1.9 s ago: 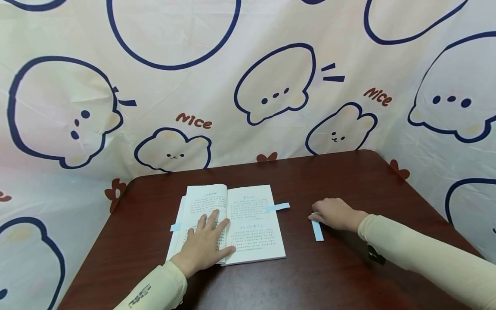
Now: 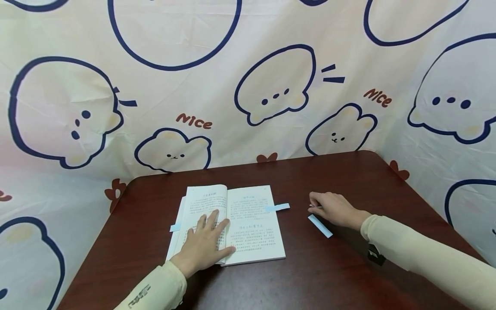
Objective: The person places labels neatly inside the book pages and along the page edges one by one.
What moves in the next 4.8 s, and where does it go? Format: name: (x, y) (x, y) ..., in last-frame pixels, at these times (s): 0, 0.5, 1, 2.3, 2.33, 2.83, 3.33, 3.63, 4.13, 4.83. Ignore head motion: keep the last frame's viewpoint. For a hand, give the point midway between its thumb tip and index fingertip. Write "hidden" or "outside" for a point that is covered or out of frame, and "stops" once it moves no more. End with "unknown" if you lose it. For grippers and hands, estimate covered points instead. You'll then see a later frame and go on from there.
light blue paper label: (313, 205) (310, 206) (312, 207) (299, 205) (299, 205) (287, 213) (280, 218) (276, 221) (273, 223) (273, 223)
right hand: (308, 210) (303, 211) (303, 205) (293, 206) (292, 206) (284, 214) (278, 222) (275, 224) stops

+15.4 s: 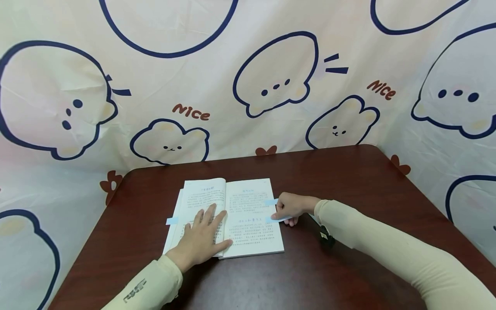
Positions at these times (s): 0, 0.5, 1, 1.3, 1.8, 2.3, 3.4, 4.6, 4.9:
right hand: (274, 219) (273, 219) (267, 222) (269, 223) (274, 222) (277, 223) (278, 214) (278, 247) (278, 247)

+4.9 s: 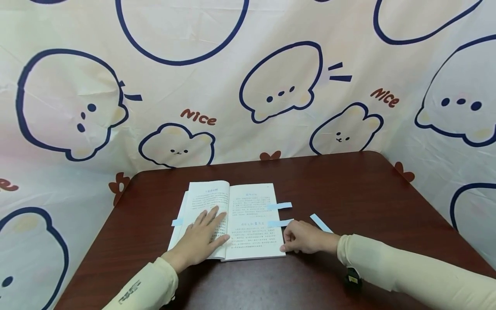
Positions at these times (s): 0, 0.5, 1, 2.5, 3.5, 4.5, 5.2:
left hand: (222, 224) (203, 220) (191, 214) (186, 221) (182, 220) (183, 218) (202, 219)

